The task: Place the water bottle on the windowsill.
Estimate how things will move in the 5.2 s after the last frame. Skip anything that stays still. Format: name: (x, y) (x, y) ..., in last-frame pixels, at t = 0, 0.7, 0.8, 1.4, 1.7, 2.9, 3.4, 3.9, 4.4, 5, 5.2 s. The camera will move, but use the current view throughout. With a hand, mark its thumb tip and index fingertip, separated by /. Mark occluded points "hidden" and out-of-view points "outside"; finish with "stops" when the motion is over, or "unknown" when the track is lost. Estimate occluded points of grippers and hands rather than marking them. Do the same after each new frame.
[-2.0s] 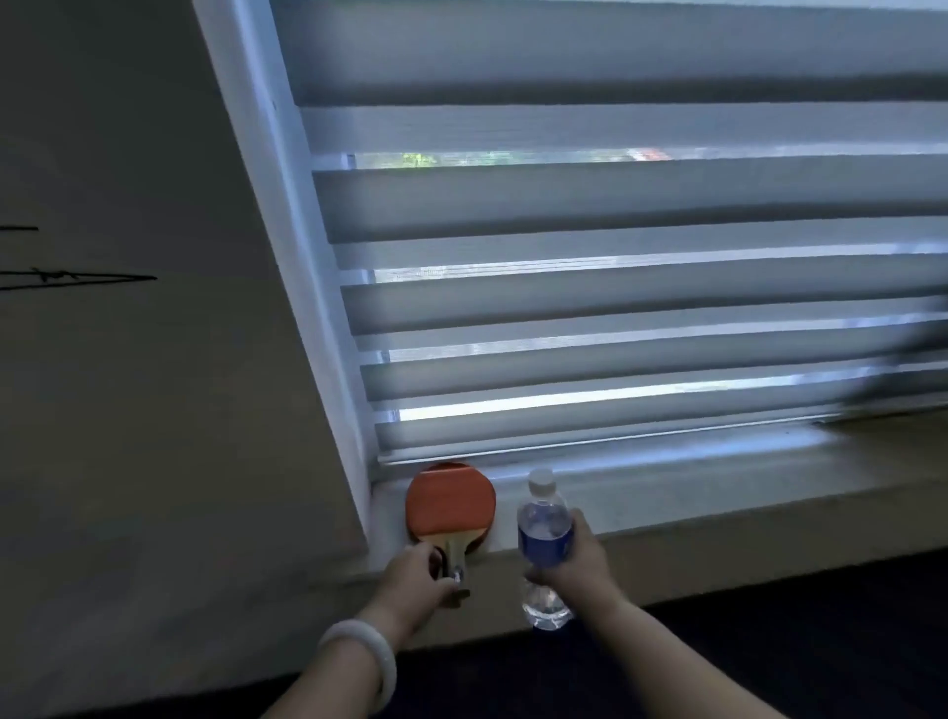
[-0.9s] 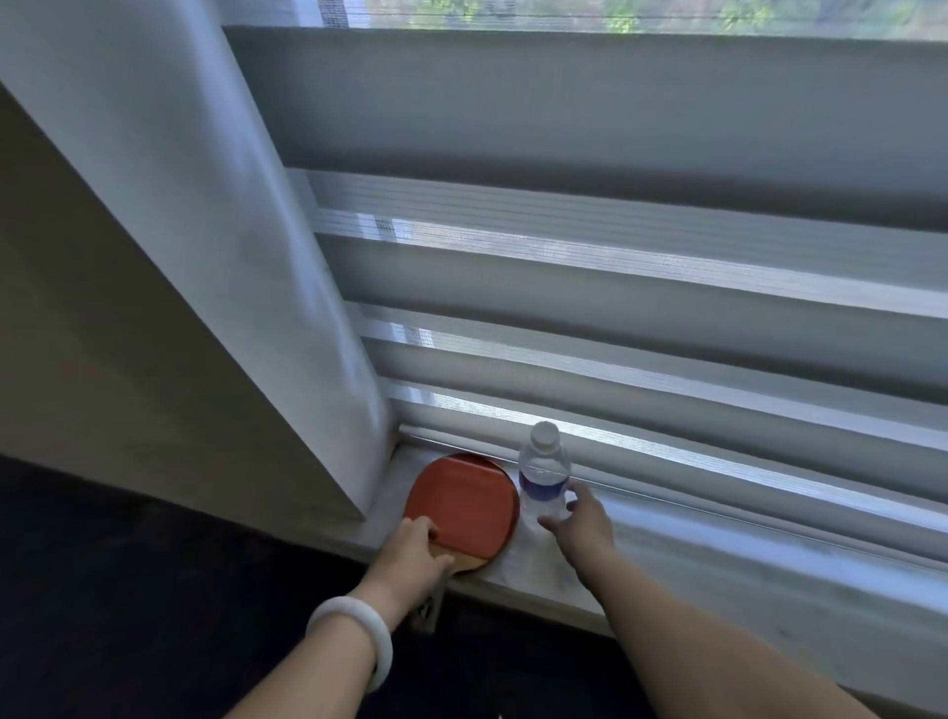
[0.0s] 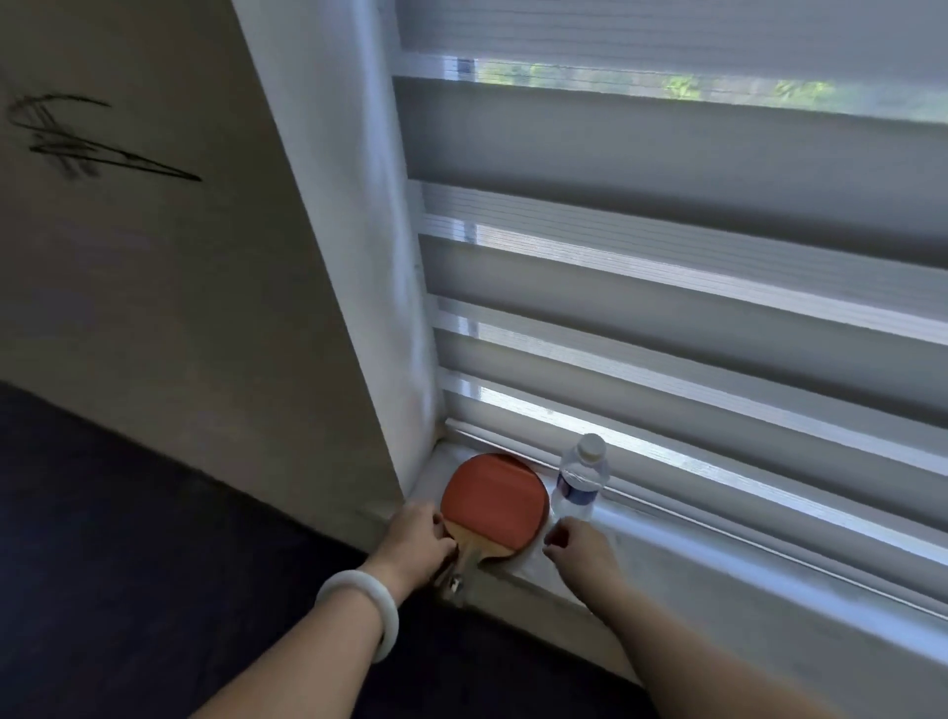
left hand: (453, 535)/(441, 516) outside outside unknown
right hand: (548, 549)/(546, 544) outside outside outside outside outside outside outside outside unknown

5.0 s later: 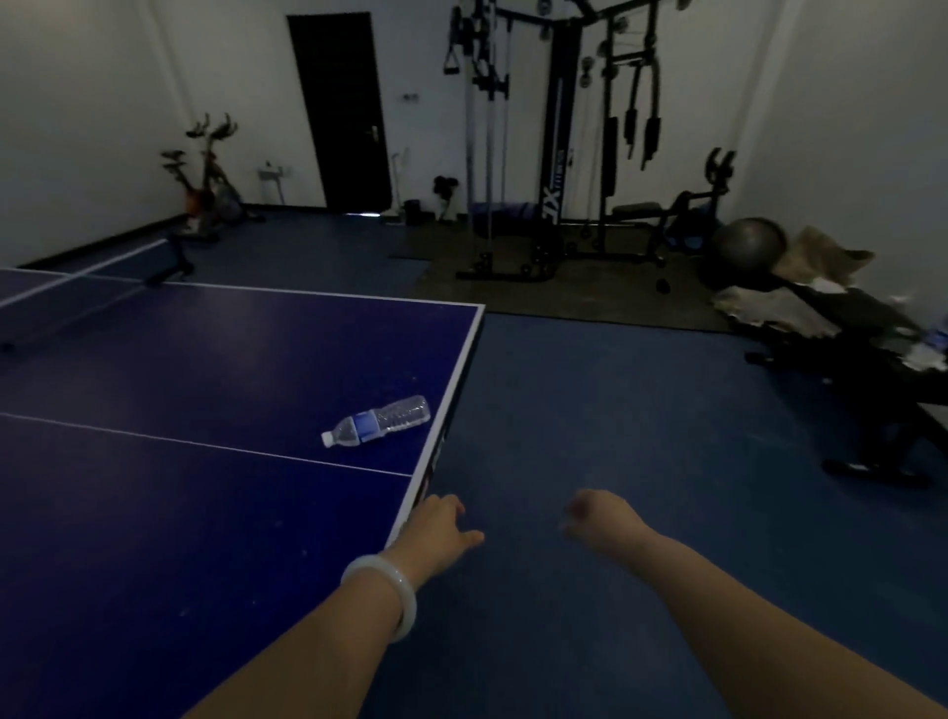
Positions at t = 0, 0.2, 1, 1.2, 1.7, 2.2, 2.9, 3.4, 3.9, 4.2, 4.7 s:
clear water bottle with blue label: (379, 422) (379, 422) (370, 425) (364, 428) (359, 436) (274, 508) hidden hidden hidden hidden hidden
left hand: (485, 534)/(462, 510) (445, 491)/(423, 479) (378, 474)/(324, 496) (384, 483)/(324, 496) (384, 486)/(324, 499) (257, 610)/(203, 655) unknown
right hand: (559, 526)/(566, 516) (503, 475)/(510, 464) (389, 433)/(375, 404) (384, 440)/(371, 408) (383, 442)/(378, 424) (292, 528)/(286, 504) unknown

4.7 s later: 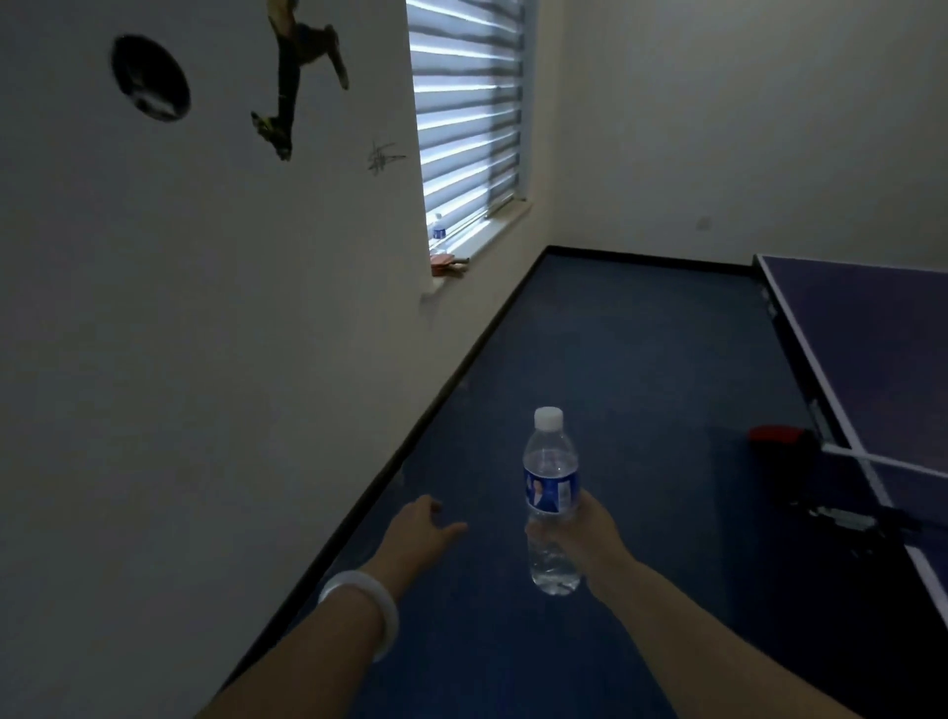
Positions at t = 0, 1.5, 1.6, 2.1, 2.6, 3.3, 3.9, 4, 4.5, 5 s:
clear water bottle with blue label: (551, 501) (518, 214) (512, 210) (483, 207) (459, 216) (453, 232) (444, 232) (445, 232) (445, 233) hidden
left hand: (463, 528)/(436, 512) (491, 240)/(483, 244) (486, 235)/(478, 239) (470, 235)/(460, 241) (464, 238)/(455, 245) (457, 245)/(448, 252) (453, 245)/(444, 252) (453, 244)/(444, 251) (466, 237)/(458, 242) (539, 194)/(535, 197)
right hand: (528, 530)/(542, 507) (512, 233)/(517, 229) (507, 228)/(511, 224) (483, 226)/(482, 223) (461, 233)/(455, 229) (454, 248)/(451, 248) (447, 248)/(445, 246) (448, 248)/(445, 246) (471, 234)/(469, 235) (561, 193)/(563, 193)

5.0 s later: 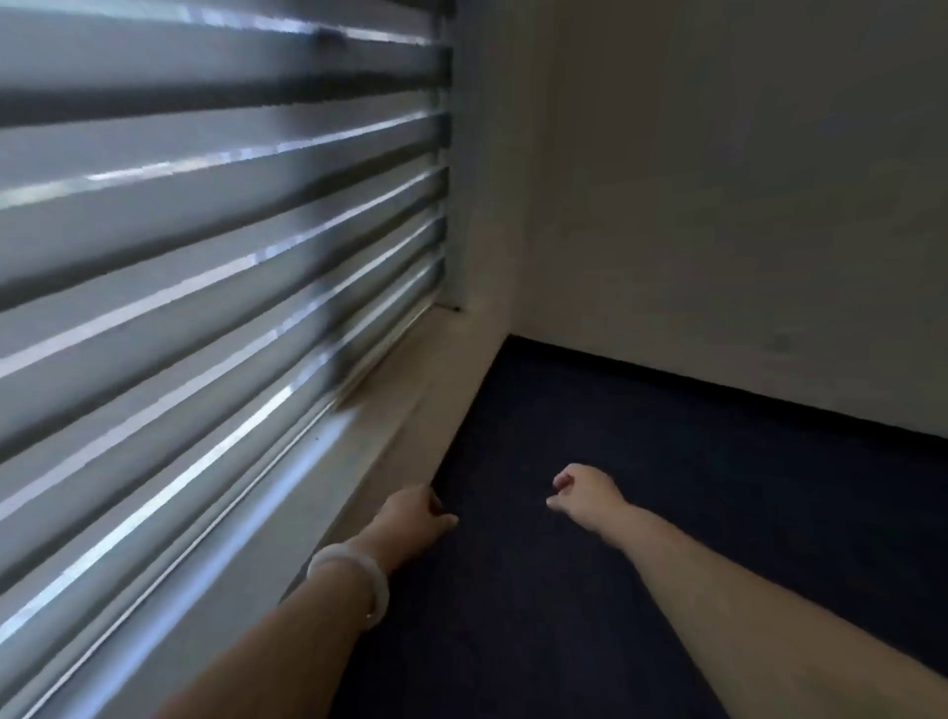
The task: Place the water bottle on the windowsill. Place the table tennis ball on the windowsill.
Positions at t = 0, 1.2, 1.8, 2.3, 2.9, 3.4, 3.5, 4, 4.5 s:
left hand: (456, 520)/(439, 515) outside outside outside unknown
right hand: (548, 504)/(555, 490) outside outside outside unknown

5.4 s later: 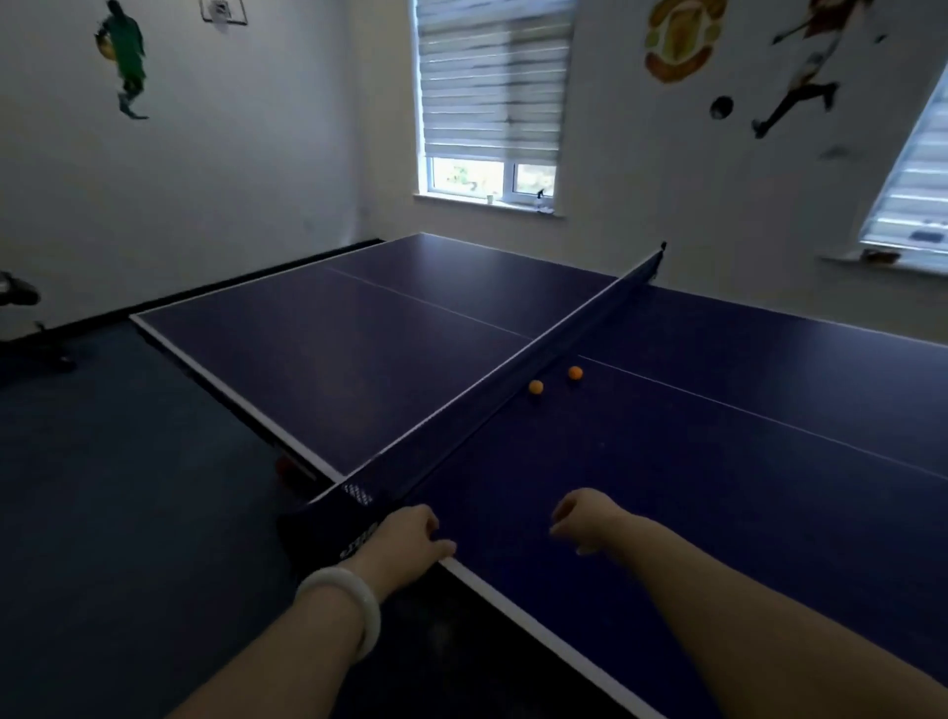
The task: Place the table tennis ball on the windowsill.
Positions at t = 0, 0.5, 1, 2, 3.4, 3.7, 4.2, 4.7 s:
orange table tennis ball: (535, 387) (535, 387) (535, 387) (538, 386) (575, 409) (651, 450) outside hidden
orange table tennis ball: (575, 372) (575, 372) (575, 372) (575, 372) (645, 432) (743, 511) outside hidden
left hand: (454, 541)/(439, 526) (502, 452)/(497, 445) (539, 402)/(533, 396) (542, 391)/(545, 376) (583, 417)/(584, 408) (657, 463)/(659, 454) outside unknown
right hand: (555, 530)/(555, 521) (573, 467)/(578, 465) (578, 429)/(578, 426) (564, 383)/(585, 360) (626, 427)/(638, 422) (712, 499)/(727, 497) outside unknown

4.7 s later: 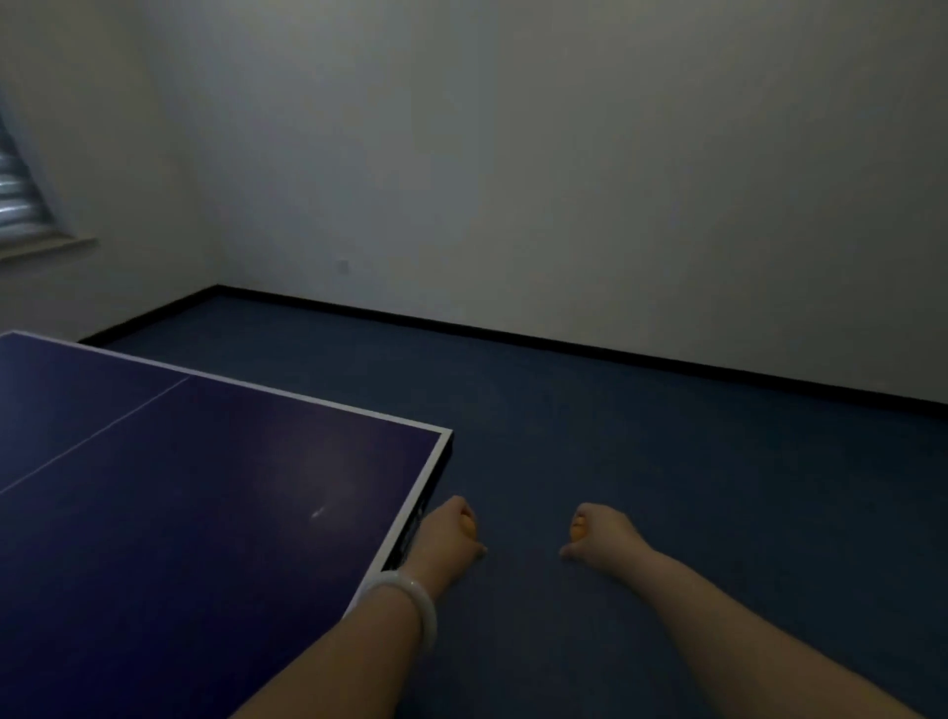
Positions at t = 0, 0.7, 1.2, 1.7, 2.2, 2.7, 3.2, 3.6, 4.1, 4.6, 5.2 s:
orange table tennis ball: (467, 526) (480, 335) (474, 291) (393, 269) (305, 247) (206, 243) (59, 242) outside outside outside outside
orange table tennis ball: (578, 528) (541, 357) (518, 301) (422, 272) (338, 251) (234, 247) (115, 249) (28, 252) outside outside outside
left hand: (481, 552)/(468, 533) (488, 361)/(484, 352) (478, 305)/(474, 303) (397, 280)/(393, 280) (307, 256)/(305, 257) (211, 252)/(207, 254) (67, 251)/(62, 252) outside outside outside outside
right hand: (560, 554)/(576, 537) (526, 367)/(534, 363) (512, 306)/(514, 304) (420, 276)/(420, 272) (338, 255)/(338, 251) (239, 250)/(238, 246) (119, 252)/(116, 249) (33, 256)/(30, 252) outside outside outside

